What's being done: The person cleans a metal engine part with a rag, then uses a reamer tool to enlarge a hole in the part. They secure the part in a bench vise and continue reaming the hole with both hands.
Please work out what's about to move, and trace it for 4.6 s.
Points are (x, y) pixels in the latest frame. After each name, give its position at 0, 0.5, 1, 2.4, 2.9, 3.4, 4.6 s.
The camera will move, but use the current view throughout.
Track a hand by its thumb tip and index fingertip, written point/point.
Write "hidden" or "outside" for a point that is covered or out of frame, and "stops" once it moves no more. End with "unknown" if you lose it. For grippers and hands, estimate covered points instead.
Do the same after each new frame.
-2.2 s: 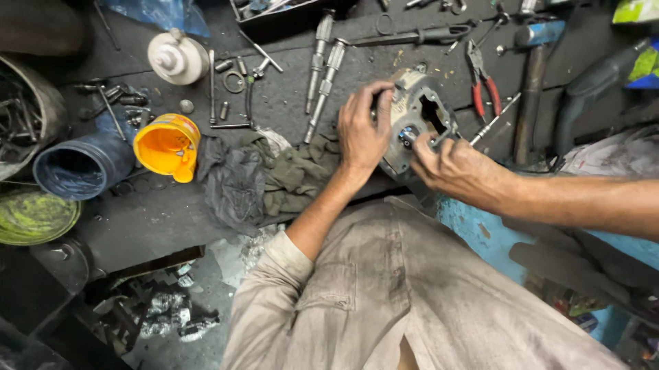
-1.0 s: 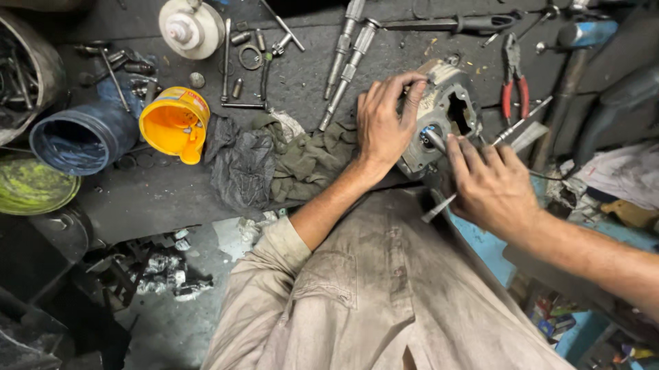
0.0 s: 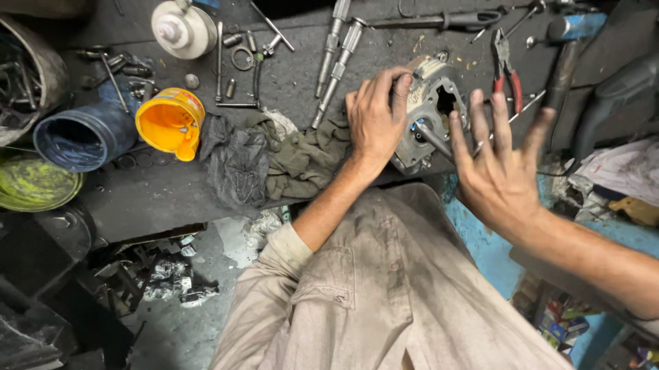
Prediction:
metal engine cylinder head: (428, 113) (438, 108) (440, 110) (436, 114) (424, 105) (407, 100) (354, 119)
T-handle reamer with blue collar: (441, 146) (452, 146) (440, 144) (445, 153) (447, 147) (566, 161) (447, 72)
left hand: (409, 79)/(406, 74) (415, 78)/(411, 71) (416, 87)/(412, 81) (415, 95)/(411, 89) (403, 78)/(396, 70) (380, 64)/(357, 46) (306, 155)/(298, 149)
right hand: (476, 166)/(467, 118) (516, 166)/(512, 118) (448, 187)/(450, 134) (451, 170)/(448, 148) (505, 164)/(465, 149) (576, 200)/(560, 199) (450, 93)/(437, 54)

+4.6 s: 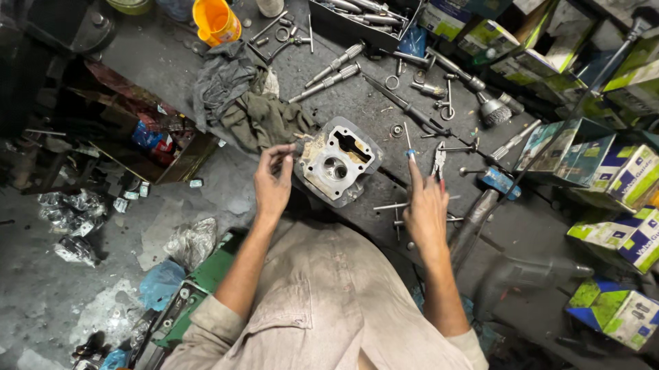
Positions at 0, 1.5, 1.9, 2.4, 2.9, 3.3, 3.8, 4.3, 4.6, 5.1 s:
metal engine cylinder head: (338, 161) (359, 178) (354, 167) (363, 143) (241, 136) (172, 126) (177, 115) (143, 104) (136, 98) (138, 93)
T-handle reamer with blue collar: (414, 166) (396, 145) stops
steel bench vise handle: hidden hidden hidden (57, 166) (57, 166) (59, 159) (60, 148) (77, 152) (87, 167) (49, 144)
left hand: (289, 156)/(287, 149) (310, 193)/(325, 148) (322, 199)/(332, 133) (346, 178)/(345, 115) (199, 175)/(167, 109) (128, 175)/(89, 144) (89, 154)/(33, 127) (86, 119)/(89, 112) (127, 182)/(96, 167) (23, 115)/outside
right hand: (414, 199)/(416, 160) (345, 228)/(357, 183) (394, 193)/(413, 178) (412, 148)/(405, 146) (294, 135)/(288, 138) (214, 138)/(207, 125) (185, 130)/(184, 115) (153, 118)/(149, 97) (148, 117)/(145, 91) (151, 110)/(148, 86)

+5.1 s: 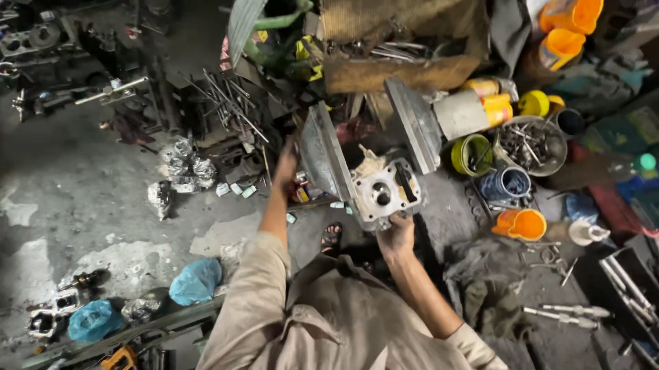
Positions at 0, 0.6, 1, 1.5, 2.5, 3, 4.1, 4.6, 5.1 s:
metal engine cylinder head: (384, 191) (392, 192) (395, 189) (387, 193) (378, 186) (374, 194) (371, 175) stops
steel bench vise handle: (295, 175) (280, 124) (307, 197) (290, 144) (292, 184) (274, 170) (270, 133) (302, 226) (281, 170)
left hand: (299, 147)/(297, 118) (290, 141)/(263, 99) (316, 206)/(299, 184) (283, 130)/(269, 83) (309, 178)/(307, 158) (273, 164)/(242, 124) (275, 130)/(241, 99) (306, 243)/(296, 215) (293, 144)/(284, 121)
right hand: (390, 213)/(395, 192) (401, 214)/(402, 198) (399, 215)/(401, 196) (395, 217)/(395, 205) (384, 210)/(387, 192) (381, 216)/(382, 201) (375, 202)/(386, 182) (374, 200)/(385, 183) (377, 196)/(384, 182)

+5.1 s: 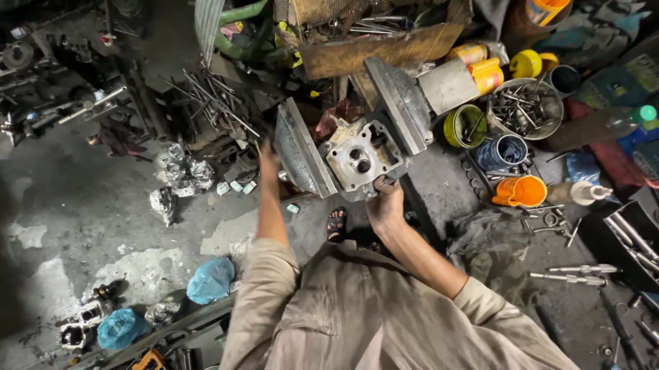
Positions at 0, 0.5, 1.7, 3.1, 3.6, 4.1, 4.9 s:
metal engine cylinder head: (364, 156) (355, 141) (353, 138) (347, 138) (348, 134) (349, 130) (353, 131)
steel bench vise handle: (274, 164) (291, 204) (284, 187) (307, 215) (291, 194) (275, 171) (295, 194)
left hand: (283, 136)/(270, 114) (299, 229)/(271, 199) (287, 148)/(297, 147) (320, 205)/(337, 199) (211, 60)/(214, 53) (280, 141)/(297, 145) (325, 256)/(343, 213)
right hand: (373, 179)/(379, 164) (363, 167)/(370, 154) (366, 167)/(370, 159) (357, 165)/(363, 156) (359, 161)/(366, 153) (355, 154)/(363, 146) (360, 154)/(366, 150)

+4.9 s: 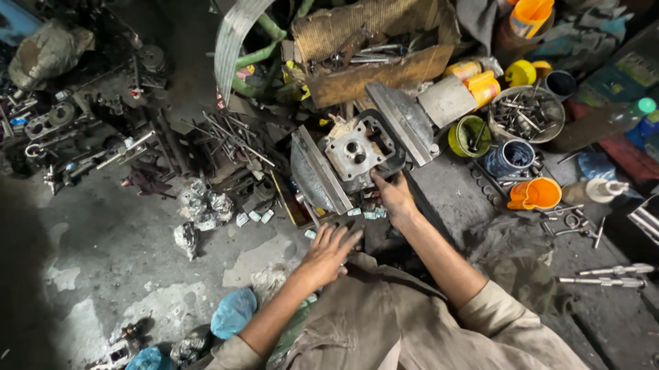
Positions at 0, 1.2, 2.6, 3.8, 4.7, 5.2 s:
T-handle reamer with blue collar: outside outside outside (606, 261) (387, 194) (389, 180)
steel bench vise handle: (312, 216) (324, 224) stops
left hand: (346, 274)/(360, 230) (309, 134)/(306, 137) (317, 102)/(317, 103) (350, 231)/(346, 226) (365, 216)/(381, 200) (305, 168)/(294, 152)
right hand: (372, 172)/(377, 168) (427, 200)/(422, 201) outside outside/(599, 246) (404, 202)/(400, 178) (404, 191)/(397, 175)

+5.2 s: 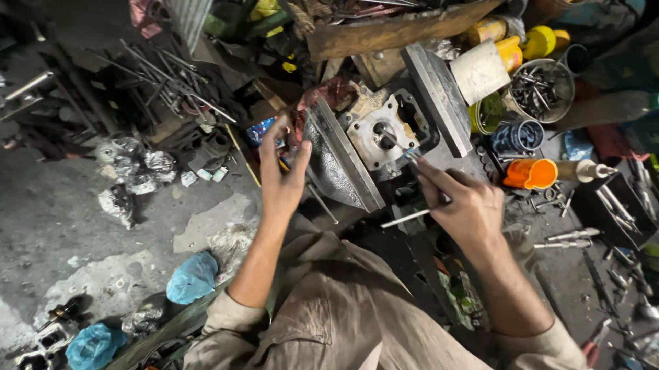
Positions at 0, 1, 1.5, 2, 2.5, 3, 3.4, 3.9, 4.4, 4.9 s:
T-handle reamer with blue collar: (427, 175) (420, 167) (422, 171) (400, 148) (395, 160) (406, 168) (415, 175) (402, 176) (423, 194) (400, 161)
left hand: (308, 146)/(290, 123) (341, 154)/(334, 128) (339, 157)/(333, 134) (406, 180)/(387, 184) (371, 222)/(358, 199) (484, 122)/(482, 64) (486, 141)/(456, 130) (359, 236)/(347, 196) (528, 175)/(524, 146) (369, 233)/(348, 240)
right hand: (427, 180)/(422, 162) (448, 195)/(425, 176) (443, 157)/(418, 160) (498, 148)/(479, 122) (412, 195)/(410, 161) (424, 188)/(429, 197) (463, 189)/(452, 185) (418, 207)/(425, 201) (438, 190)/(422, 191) (440, 183)/(431, 151)

